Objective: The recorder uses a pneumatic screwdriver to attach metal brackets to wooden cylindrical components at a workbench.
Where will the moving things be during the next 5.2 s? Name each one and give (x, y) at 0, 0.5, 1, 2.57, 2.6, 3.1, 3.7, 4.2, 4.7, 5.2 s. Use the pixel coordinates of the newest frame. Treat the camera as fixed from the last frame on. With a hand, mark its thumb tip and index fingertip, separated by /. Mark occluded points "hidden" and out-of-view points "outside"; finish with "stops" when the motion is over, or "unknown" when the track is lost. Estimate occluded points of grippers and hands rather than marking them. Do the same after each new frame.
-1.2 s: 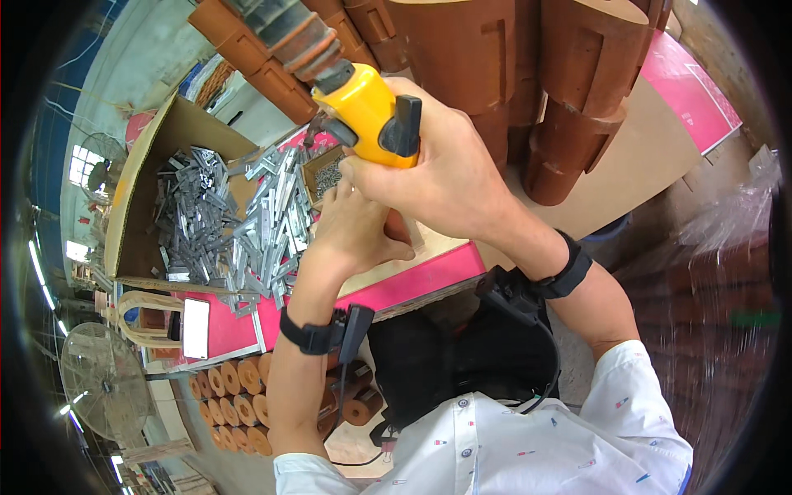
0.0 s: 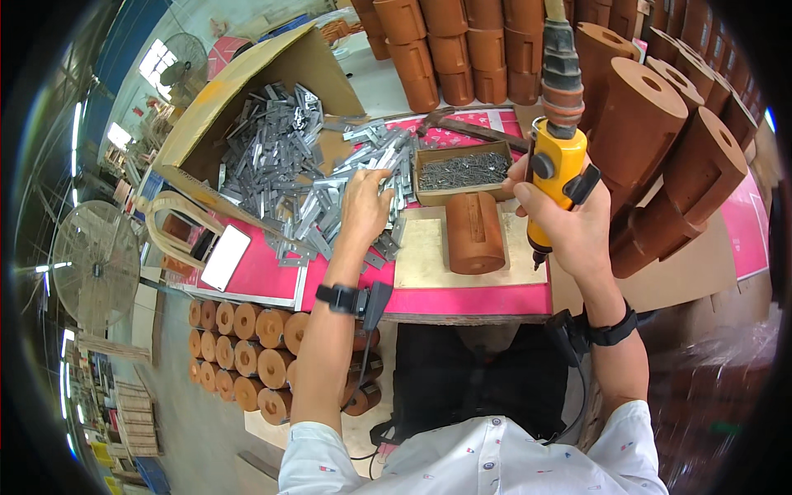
yellow pneumatic screwdriver: (553, 179) (558, 181) (551, 180) (533, 165) (535, 165) (537, 151) (534, 137) (530, 105) (509, 90) (502, 91)
flat silver metal bracket: hidden (329, 182) (322, 184) (475, 201) (476, 205) (477, 219) stops
small dark screw: hidden hidden hidden hidden hidden hidden hidden (462, 192) (481, 204) (480, 207)
left hand: (392, 194)/(386, 173) (343, 198)/(345, 194) (347, 201)/(342, 190) (477, 203)/(475, 178) (478, 206)/(476, 181) (454, 174)/(453, 158) (457, 173)/(457, 168) (456, 198)/(464, 185) (475, 214)/(472, 183) (476, 216)/(475, 186)
right hand: (517, 190)/(525, 158) (529, 188)/(531, 146) (521, 184)/(528, 135) (496, 177)/(504, 137) (495, 177)/(503, 137) (496, 166)/(506, 128) (494, 145)/(504, 114) (489, 109)/(502, 91) (461, 91)/(479, 74) (455, 94)/(471, 78)

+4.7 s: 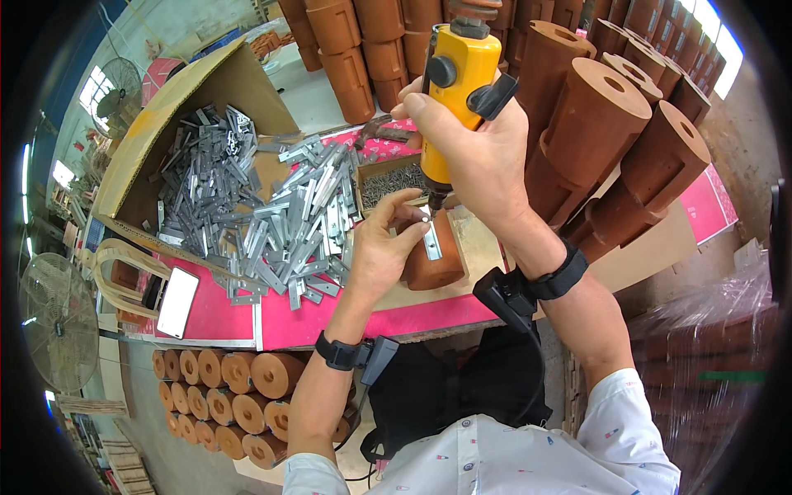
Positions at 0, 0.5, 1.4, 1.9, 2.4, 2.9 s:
yellow pneumatic screwdriver: (458, 99) (450, 101) (448, 105) (435, 101) (429, 102) (426, 104)
right hand: (406, 106)/(423, 83) (399, 109)/(414, 88) (419, 96)/(417, 86) (389, 107)/(402, 91) (387, 116)/(403, 92) (386, 121)/(404, 87)

